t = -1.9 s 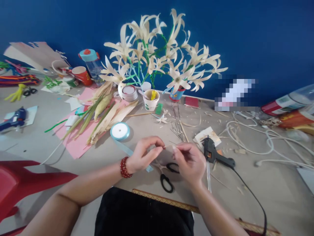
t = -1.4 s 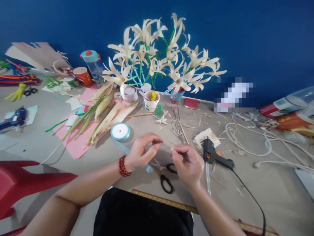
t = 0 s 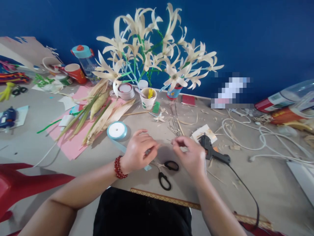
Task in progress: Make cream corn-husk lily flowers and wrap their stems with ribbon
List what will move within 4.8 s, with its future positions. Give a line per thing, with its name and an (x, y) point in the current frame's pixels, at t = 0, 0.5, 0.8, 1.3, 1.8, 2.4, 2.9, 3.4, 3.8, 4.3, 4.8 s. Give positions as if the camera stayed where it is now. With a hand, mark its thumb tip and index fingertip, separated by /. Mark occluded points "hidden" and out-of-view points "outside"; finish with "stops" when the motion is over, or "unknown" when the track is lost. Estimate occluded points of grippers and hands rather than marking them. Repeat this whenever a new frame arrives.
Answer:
small cream corn-husk petal: (162, 142) (163, 145) (160, 145) (160, 143) (161, 141) (163, 148) (165, 152) (163, 152) (165, 150) (164, 148) (161, 154)
left hand: (156, 147)/(156, 151) (157, 147)/(157, 152) (157, 147)/(156, 152) (155, 145)/(154, 151) (156, 145)/(157, 149) (158, 146)/(160, 149) (163, 149)/(160, 154) (162, 149)/(159, 153) (161, 147)/(158, 151) (161, 146)/(158, 149) (162, 155)/(157, 156)
right hand: (173, 143)/(172, 145) (170, 145)/(169, 147) (164, 147)/(162, 146) (167, 146)/(165, 145) (174, 140)/(173, 144) (169, 147)/(167, 149) (166, 150)/(168, 154) (165, 151)/(167, 155) (170, 148)/(169, 151) (171, 147)/(170, 150) (161, 153)/(165, 158)

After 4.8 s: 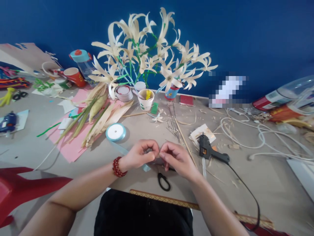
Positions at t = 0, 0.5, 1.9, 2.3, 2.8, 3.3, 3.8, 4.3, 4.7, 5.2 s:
small cream corn-husk petal: (159, 154) (161, 153) (163, 152) (161, 151) (161, 157) (161, 157) (162, 155) (162, 152) (162, 141) (161, 128)
left hand: (160, 155)/(155, 157) (160, 154)/(158, 158) (160, 151)/(157, 157) (157, 150)/(153, 156) (160, 155)/(156, 161) (160, 155)/(156, 160) (158, 153)/(157, 159) (159, 151)/(157, 152) (157, 141)/(156, 143) (159, 127)/(159, 129)
right hand: (159, 154)/(163, 158) (162, 151)/(164, 157) (161, 153)/(162, 157) (170, 151)/(169, 153) (164, 155)/(166, 157) (163, 154)/(166, 157) (165, 153)/(167, 156) (165, 152)/(166, 156) (197, 146)/(197, 150) (164, 171)/(164, 175)

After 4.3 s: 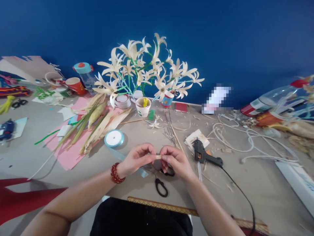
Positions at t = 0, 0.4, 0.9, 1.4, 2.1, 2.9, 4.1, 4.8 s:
small cream corn-husk petal: (158, 157) (158, 146) (157, 134) (167, 130) hidden hidden hidden hidden
black hot glue gun: (203, 154) (203, 154) (203, 154) (203, 154) (203, 154) (209, 160) (213, 162) (213, 160)
left hand: (155, 155)/(154, 157) (154, 146)/(153, 148) (155, 133)/(155, 135) (163, 129)/(163, 131) (155, 134)/(155, 136) (156, 133)/(157, 136) (195, 131)/(194, 133) (150, 129)/(147, 130)
right hand: (161, 156)/(163, 160) (189, 149)/(189, 153) (160, 175)/(160, 179) (154, 181)/(153, 180) (212, 157)/(208, 157) (223, 167)/(218, 160) (224, 169)/(219, 161) (161, 135)/(159, 134)

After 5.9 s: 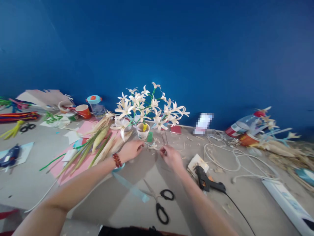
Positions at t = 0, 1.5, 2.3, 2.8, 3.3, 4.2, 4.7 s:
black-handled scissors: (159, 200) (159, 200) (166, 198) (179, 198) (163, 194) stops
long cream corn-husk strip: (155, 149) (171, 163) (151, 164) (146, 159) (150, 163) (150, 165) (151, 166)
left hand: (141, 148)/(143, 149) (163, 181)/(163, 181) (153, 171)/(151, 174) (150, 167)/(149, 170) (155, 172)/(155, 176) (156, 174)/(157, 178) (156, 175)/(157, 179)
right hand: (163, 151)/(162, 152) (169, 173)/(173, 179) (173, 203)/(171, 200) (178, 207)/(178, 201) (162, 203)/(166, 204) (165, 201)/(167, 205) (167, 202)/(166, 209)

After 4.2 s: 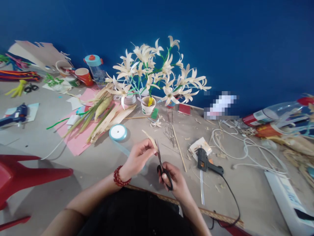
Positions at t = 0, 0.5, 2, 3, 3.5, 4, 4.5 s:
black-handled scissors: (161, 167) (162, 168) (163, 169) (162, 168) (161, 161) (162, 146) (174, 147)
long cream corn-husk strip: (151, 140) (152, 141) (154, 142) (155, 149) (147, 150) (153, 150) (158, 150)
left hand: (156, 149)/(157, 153) (156, 150)/(157, 154) (156, 151)/(155, 155) (155, 157)/(151, 159) (150, 153)/(145, 154) (149, 155)/(150, 156) (158, 148)/(157, 152)
right hand: (161, 173)/(162, 176) (163, 175)/(161, 179) (165, 177)/(164, 183) (164, 175)/(164, 181) (160, 164)/(164, 173) (155, 154)/(158, 149) (161, 151)/(166, 151)

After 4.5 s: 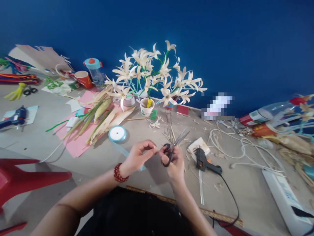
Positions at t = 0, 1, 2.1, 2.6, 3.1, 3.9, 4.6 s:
black-handled scissors: (172, 147) (158, 168) (160, 168) (165, 161) (164, 159) (167, 165) (167, 165)
right hand: (160, 151)/(165, 151) (160, 175)/(164, 176) (160, 174)/(168, 176) (161, 164)/(169, 168) (165, 164)/(168, 159) (170, 168)/(172, 168) (177, 142)/(179, 144)

